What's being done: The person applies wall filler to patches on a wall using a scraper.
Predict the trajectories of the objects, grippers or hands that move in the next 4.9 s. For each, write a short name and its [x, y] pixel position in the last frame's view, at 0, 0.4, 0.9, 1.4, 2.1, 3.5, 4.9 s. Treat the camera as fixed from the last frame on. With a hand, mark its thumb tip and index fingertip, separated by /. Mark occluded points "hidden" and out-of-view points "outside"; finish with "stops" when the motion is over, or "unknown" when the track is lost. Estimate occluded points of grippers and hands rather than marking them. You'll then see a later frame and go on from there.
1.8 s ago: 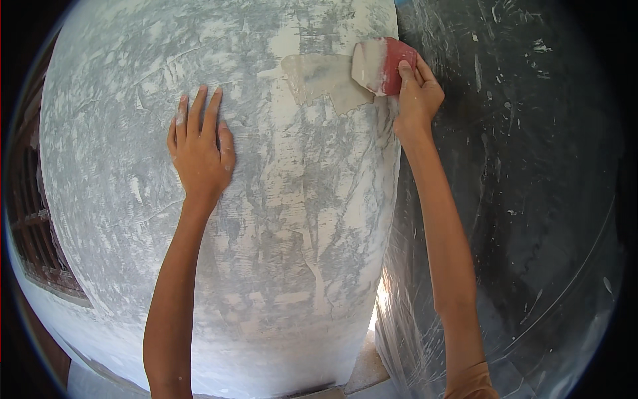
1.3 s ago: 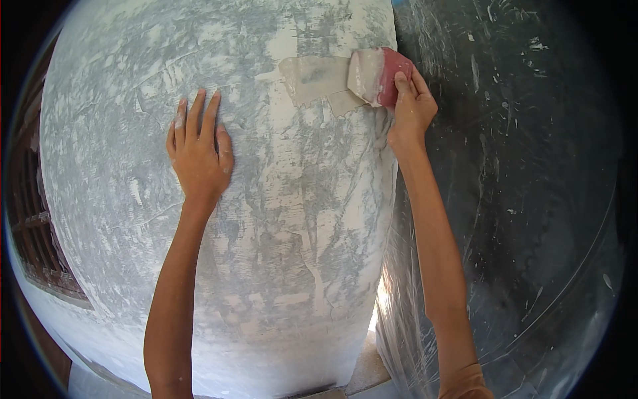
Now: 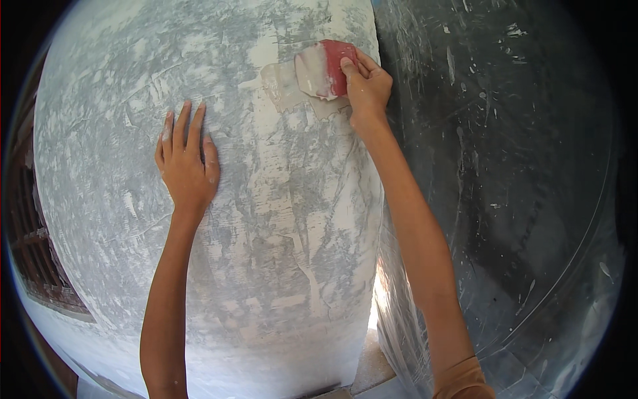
red plastic filler scraper: [326, 69] [304, 78] [299, 68] [288, 66] [354, 61] [339, 65] [287, 173]
right hand: [344, 60]/[347, 50] [326, 68]/[327, 56] [321, 51]/[323, 39] [303, 53]/[308, 37] [363, 50]/[364, 39] [350, 55]/[352, 47] [303, 160]/[308, 143]

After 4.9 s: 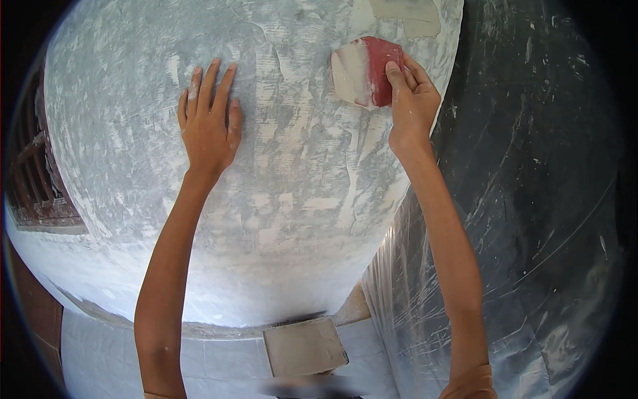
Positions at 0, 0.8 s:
red plastic filler scraper: [367, 72] [307, 301]
left hand: [233, 100]/[233, 68] [237, 321]/[226, 308]
right hand: [391, 64]/[394, 54] [315, 296]/[315, 287]

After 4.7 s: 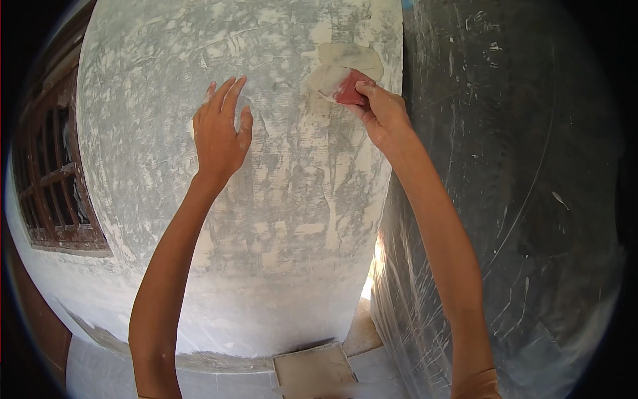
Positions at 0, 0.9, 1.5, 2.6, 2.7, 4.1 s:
red plastic filler scraper: [342, 85] [305, 62] [301, 91] [336, 41] [325, 42] [359, 63]
left hand: [244, 108]/[242, 79] [246, 86]/[244, 62] [247, 85]/[245, 62] stops
right hand: [357, 81]/[353, 82] [304, 83]/[292, 70] [308, 113]/[291, 102] [350, 34]/[358, 23] [343, 35]/[350, 23] [367, 56]/[376, 47]

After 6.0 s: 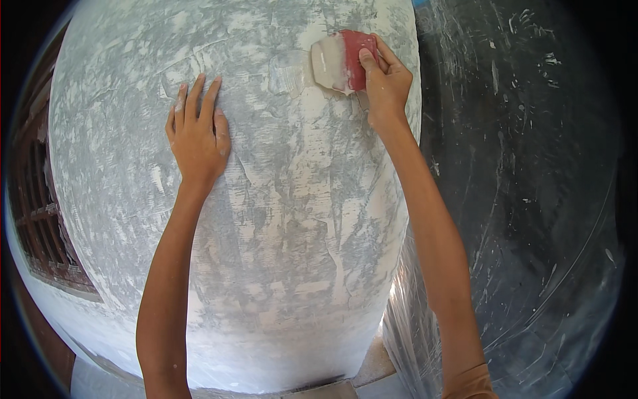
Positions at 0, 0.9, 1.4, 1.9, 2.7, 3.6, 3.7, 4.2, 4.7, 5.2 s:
red plastic filler scraper: [343, 62] [306, 53] [331, 65] [309, 57] [301, 62] [334, 72] [378, 72] [378, 69] [346, 50] [390, 71]
right hand: [368, 53]/[377, 40] [336, 41]/[344, 25] [356, 52]/[363, 38] [331, 45]/[340, 30] [323, 47]/[331, 31] [355, 59]/[364, 45] [383, 62]/[394, 50] [382, 60]/[393, 48] [364, 42]/[376, 31] [402, 64]/[412, 54]

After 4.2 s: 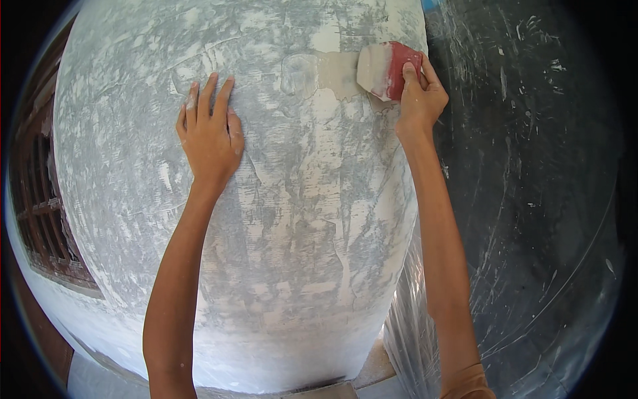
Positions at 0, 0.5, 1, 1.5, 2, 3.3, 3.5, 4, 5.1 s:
red plastic filler scraper: [389, 71] [358, 52] [401, 73] [404, 73] [415, 66] [335, 80] [380, 83] [396, 83] [334, 72]
right hand: [394, 62]/[404, 50] [376, 44]/[387, 33] [413, 67]/[423, 57] [410, 63]/[417, 54] [427, 59]/[435, 52] [363, 69]/[373, 54] [392, 75]/[401, 62] [405, 75]/[414, 63] [357, 61]/[365, 47]

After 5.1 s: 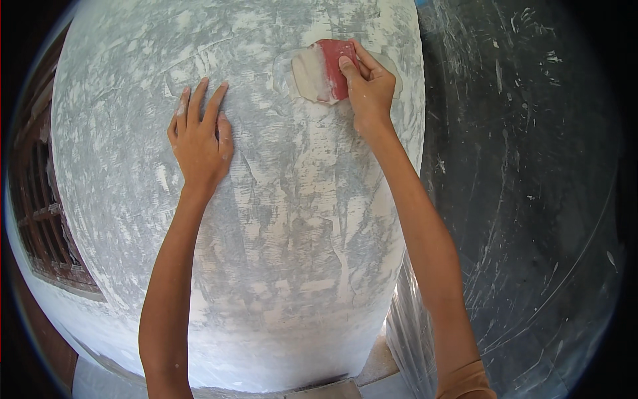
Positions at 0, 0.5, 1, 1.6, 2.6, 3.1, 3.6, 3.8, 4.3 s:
red plastic filler scraper: [324, 71] [311, 61] [325, 74] [387, 78] [360, 62] [307, 209] [311, 354] [314, 389] outside
left hand: [219, 118]/[222, 88] [219, 119]/[221, 88] [217, 120]/[219, 89] [219, 119]/[220, 89] [208, 139]/[210, 107] [190, 248]/[186, 219] [234, 377]/[225, 363] outside/[251, 398] outside
right hand: [346, 60]/[354, 45] [331, 50]/[341, 35] [341, 63]/[349, 47] [400, 68]/[409, 58] [379, 51]/[390, 40] [325, 193]/[331, 177] [319, 348]/[320, 339] [320, 384]/[321, 376] outside

